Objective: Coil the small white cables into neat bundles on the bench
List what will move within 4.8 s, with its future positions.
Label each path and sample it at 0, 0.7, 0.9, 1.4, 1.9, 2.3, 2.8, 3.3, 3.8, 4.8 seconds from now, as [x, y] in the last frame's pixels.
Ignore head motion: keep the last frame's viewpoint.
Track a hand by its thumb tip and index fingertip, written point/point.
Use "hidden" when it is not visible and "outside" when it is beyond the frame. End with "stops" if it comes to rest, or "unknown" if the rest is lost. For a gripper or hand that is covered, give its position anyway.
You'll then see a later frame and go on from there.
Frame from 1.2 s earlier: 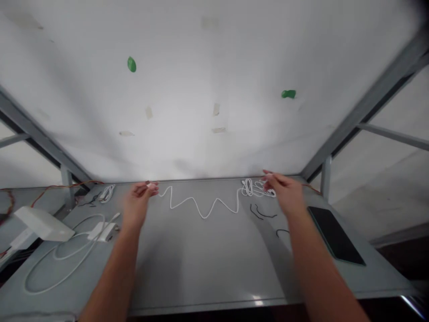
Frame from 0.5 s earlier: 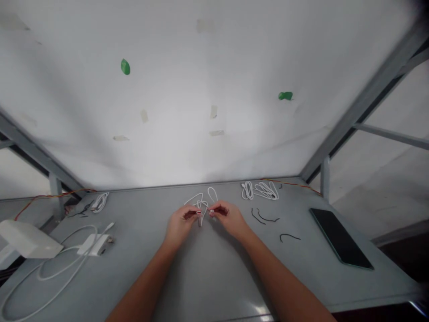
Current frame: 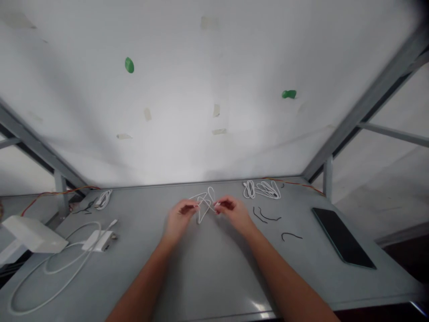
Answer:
small white cable: [204, 203] [209, 229] [207, 222] [203, 219] [199, 218] [191, 201] [202, 204] [210, 216] [211, 209] [207, 209]
black twist tie: [258, 216] [258, 216] [258, 216] [258, 216] [258, 216] [258, 216] [258, 216] [258, 216] [258, 216] [217, 217]
left hand: [196, 205]/[194, 205] [202, 215]/[203, 219] [202, 212]/[203, 215] [191, 202]/[191, 203] [171, 196]/[172, 199] [136, 199]/[138, 201] [160, 204]/[162, 208] [205, 208]/[207, 207] [202, 204]/[206, 202] [200, 212]/[204, 210]
right hand: [217, 204]/[219, 203] [213, 225]/[213, 213] [210, 217]/[209, 212] [209, 213]/[204, 215] [204, 211]/[206, 208] [232, 197]/[236, 192] [233, 204]/[235, 202] [214, 209]/[213, 210] [216, 199]/[216, 204] [221, 221]/[218, 223]

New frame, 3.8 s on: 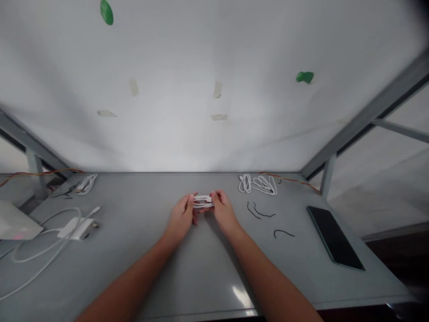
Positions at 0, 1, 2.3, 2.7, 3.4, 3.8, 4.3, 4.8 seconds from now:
small white cable: [203, 201] [199, 200] [209, 204] [200, 199] [198, 198] [200, 201] [196, 205] [194, 204]
black twist tie: [252, 213] [208, 210] hidden [201, 207] [200, 208] [196, 207] stops
left hand: [194, 195]/[198, 194] [191, 203]/[196, 201] [204, 204]/[204, 201] [196, 198]/[195, 200] [193, 197]/[194, 199] [196, 199]/[197, 201] [196, 204]/[199, 204] [193, 208]/[200, 210]
right hand: [209, 190]/[209, 196] [213, 214]/[210, 216] [206, 205]/[207, 201] [200, 207]/[196, 207] [200, 210]/[195, 210] [201, 211]/[196, 210] [203, 211]/[196, 212] [204, 211]/[194, 210]

